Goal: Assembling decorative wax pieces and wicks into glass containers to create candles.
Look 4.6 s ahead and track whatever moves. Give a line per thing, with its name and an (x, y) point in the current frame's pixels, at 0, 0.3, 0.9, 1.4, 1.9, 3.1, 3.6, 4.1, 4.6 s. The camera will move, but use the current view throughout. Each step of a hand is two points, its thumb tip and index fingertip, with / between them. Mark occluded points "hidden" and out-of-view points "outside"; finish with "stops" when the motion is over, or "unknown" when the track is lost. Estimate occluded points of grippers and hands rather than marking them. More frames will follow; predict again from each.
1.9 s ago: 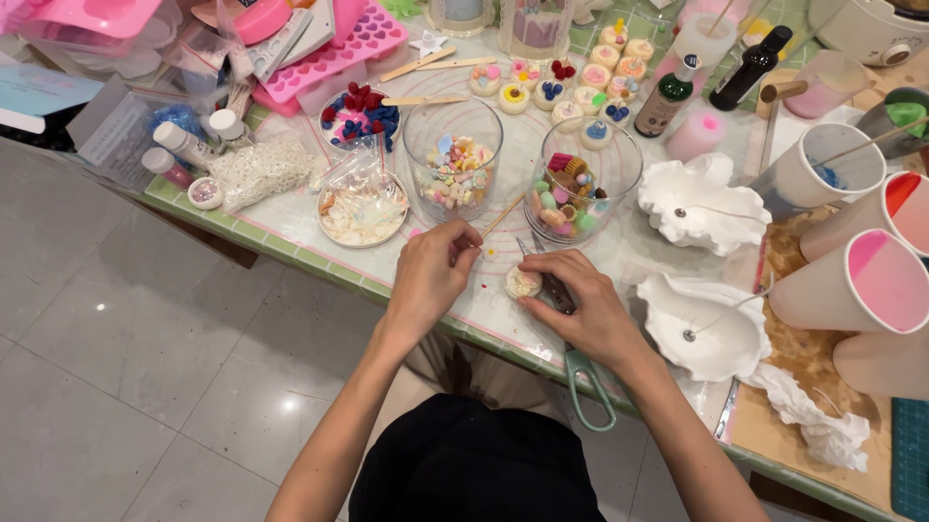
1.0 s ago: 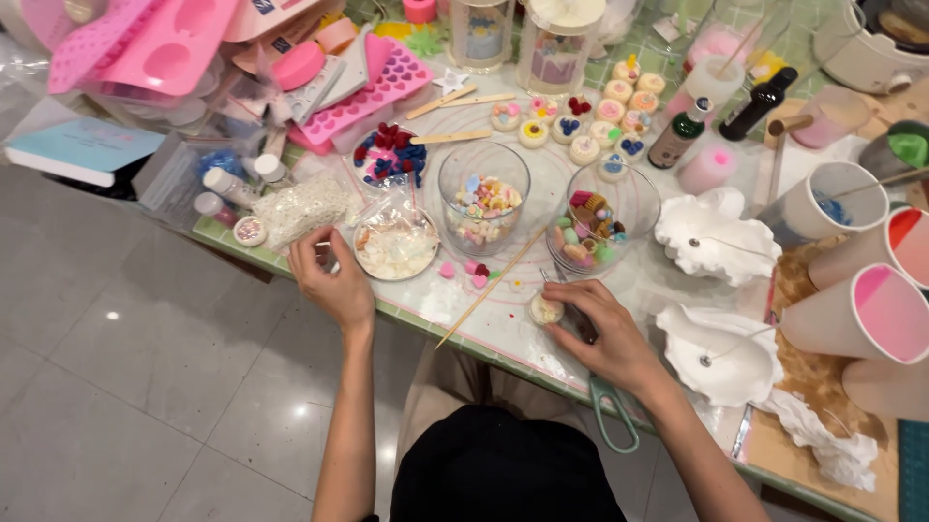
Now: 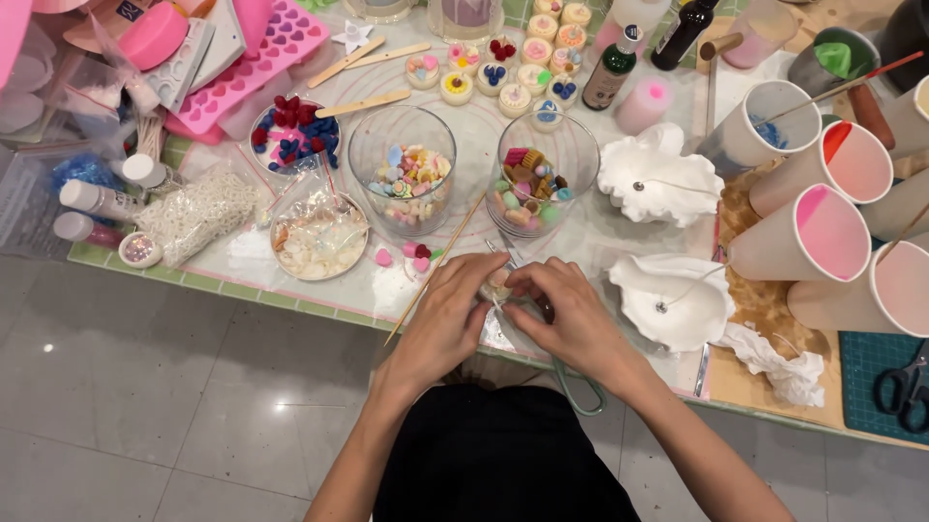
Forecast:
left hand: (487, 309)/(502, 254) (497, 317)/(481, 268) (495, 314)/(482, 279) (493, 314)/(484, 279) (493, 313)/(484, 278) (512, 311)/(486, 283) (492, 315)/(477, 268) (484, 302)/(477, 281) (480, 299)/(477, 289)
right hand: (508, 312)/(512, 285) (512, 311)/(503, 275) (509, 313)/(502, 282) (511, 312)/(503, 282) (511, 314)/(504, 289) (499, 287)/(505, 283) (503, 290)/(500, 277) (501, 294)/(498, 283) (503, 305)/(501, 296)

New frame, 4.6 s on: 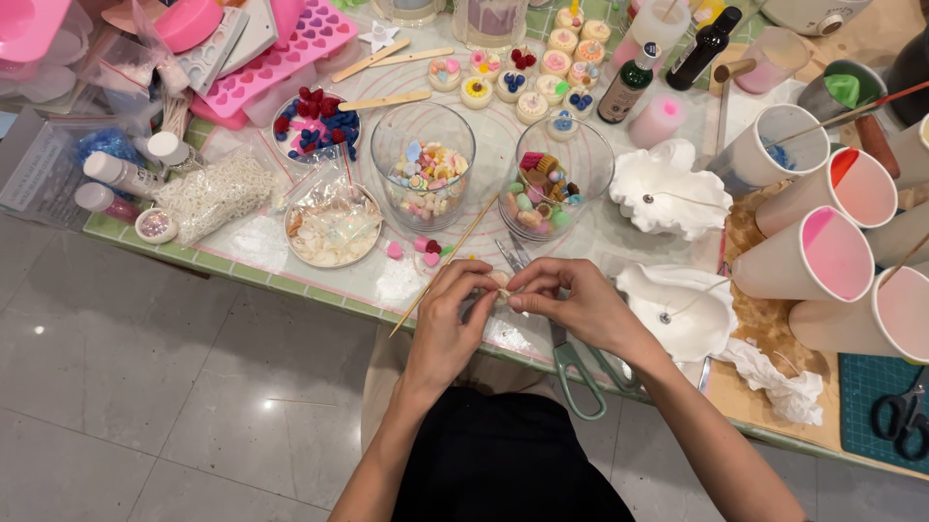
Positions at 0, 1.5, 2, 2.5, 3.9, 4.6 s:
left hand: (493, 295)/(490, 285) (503, 304)/(501, 291) (503, 303)/(499, 292) (504, 304)/(499, 293) stops

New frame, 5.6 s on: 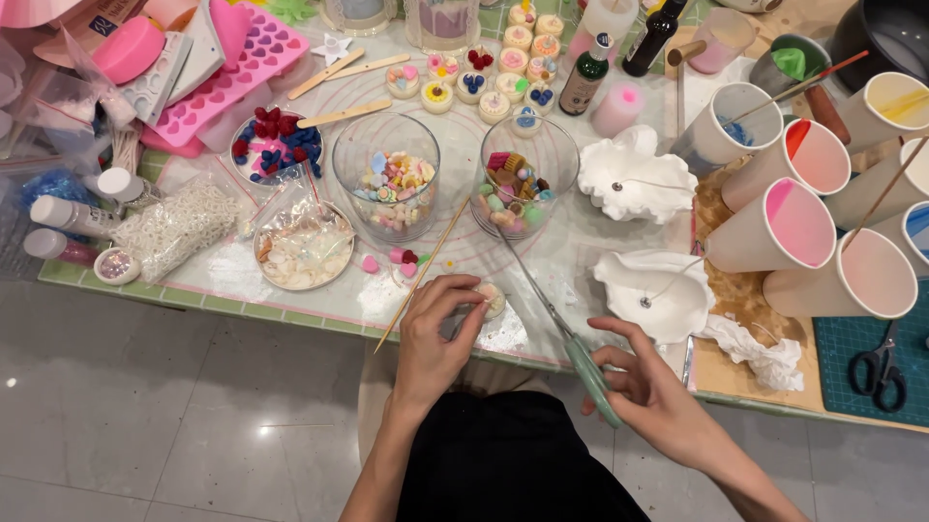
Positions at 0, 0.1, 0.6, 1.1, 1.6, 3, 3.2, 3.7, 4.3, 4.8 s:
green-handled scissors: (568, 334) (572, 336) (558, 343) (547, 335) (543, 329) (553, 319) (557, 321) (550, 315) stops
left hand: (483, 307)/(479, 299) (481, 305)/(477, 296) (478, 295)/(479, 285) (487, 308)/(491, 293) (498, 307)/(500, 295) (475, 284)/(478, 266) (517, 191)/(538, 177) (556, 185)/(511, 198) (549, 183)/(528, 194) (529, 183)/(537, 193)
right hand: (602, 401)/(582, 327) (592, 411)/(586, 331) (550, 430)/(567, 338) (546, 432)/(569, 319) (546, 417)/(566, 313) (581, 371)/(597, 335) (568, 361)/(575, 336) (551, 347)/(554, 332) (548, 347)/(547, 329) (546, 344)/(543, 328)

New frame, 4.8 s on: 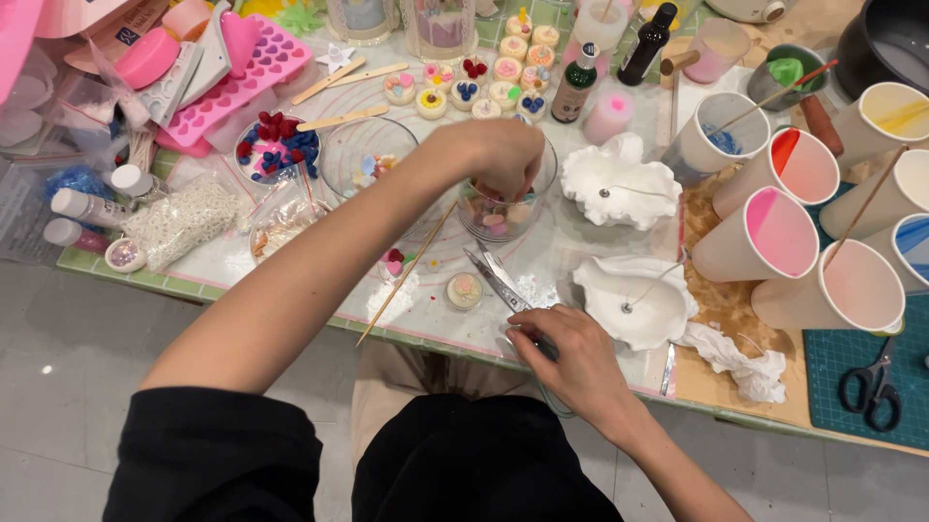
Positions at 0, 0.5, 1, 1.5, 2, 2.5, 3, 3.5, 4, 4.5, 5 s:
left hand: (508, 182)/(516, 191) (477, 217)/(494, 203) (489, 161)/(504, 156) (483, 207)/(492, 200) (485, 198)/(499, 186) (495, 169)/(507, 156) (509, 185)/(520, 173) (495, 179)/(504, 160) (356, 151)/(351, 143) (497, 175)/(512, 158) (499, 188)/(503, 181)

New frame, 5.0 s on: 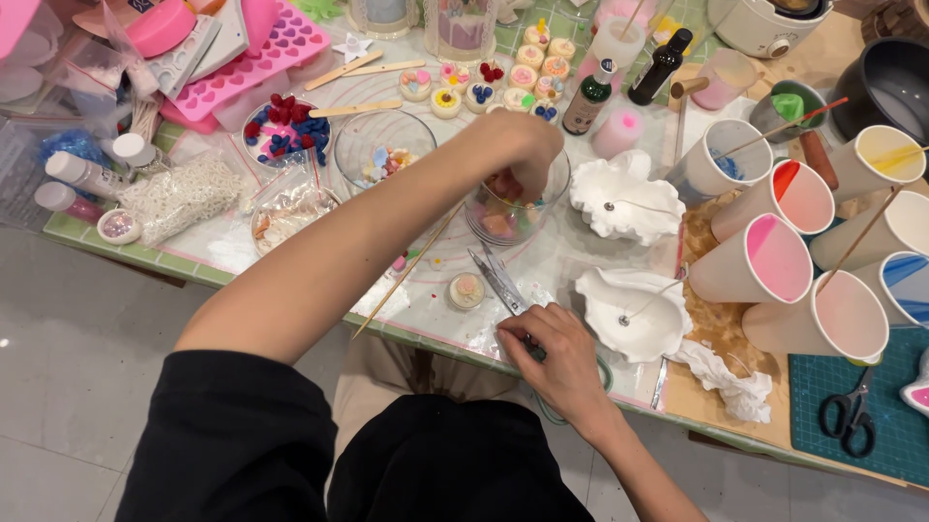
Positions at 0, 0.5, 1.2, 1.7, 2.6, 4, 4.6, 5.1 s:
glass of macaron and biscuit wax pieces: (515, 190) (515, 190) (515, 190) (515, 190) (515, 190) (534, 224) stops
left hand: (506, 193)/(511, 187) (496, 198)/(508, 192) (502, 195)/(515, 192) (496, 187)/(512, 187) (495, 194)/(501, 188) (517, 288)/(535, 214) (514, 279)/(539, 182) (512, 280)/(543, 191)

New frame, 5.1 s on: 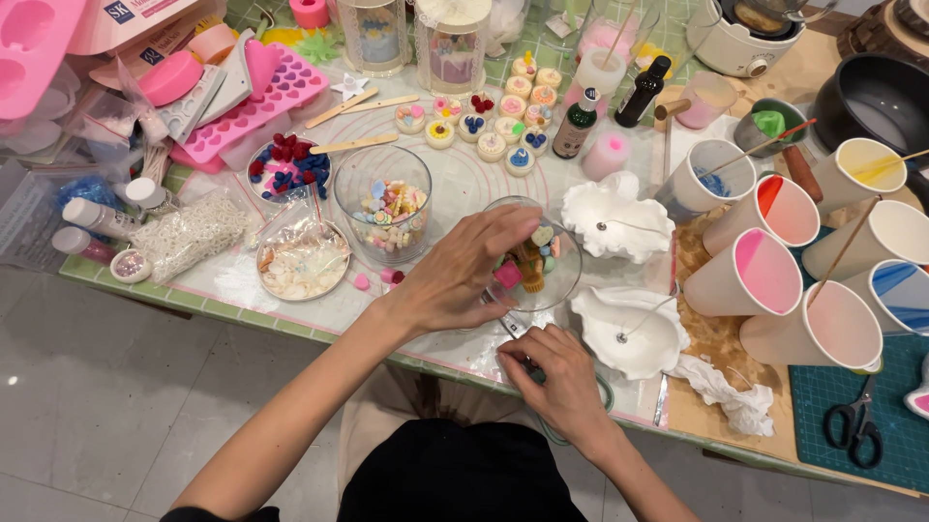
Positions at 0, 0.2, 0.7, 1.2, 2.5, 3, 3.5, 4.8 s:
glass of macaron and biscuit wax pieces: (528, 255) (527, 253) (507, 217) stops
glass of pastel flower wax pieces: (385, 206) (385, 206) (385, 206) (390, 203) (409, 209) (447, 229) (441, 252) (436, 269)
left hand: (510, 308)/(533, 223) (509, 306)/(534, 215) (515, 254)/(526, 140) (430, 249)/(350, 120) (322, 195)/(367, 18) (343, 267)/(385, 81) (385, 280)/(421, 127) (420, 344)/(406, 180)
right hand: (506, 360)/(507, 353) (506, 360)/(507, 353) (504, 360)/(505, 355) (502, 357)/(504, 353) (523, 259)/(436, 217) (516, 285)/(460, 232) (449, 334)/(516, 202) (443, 345)/(504, 211)

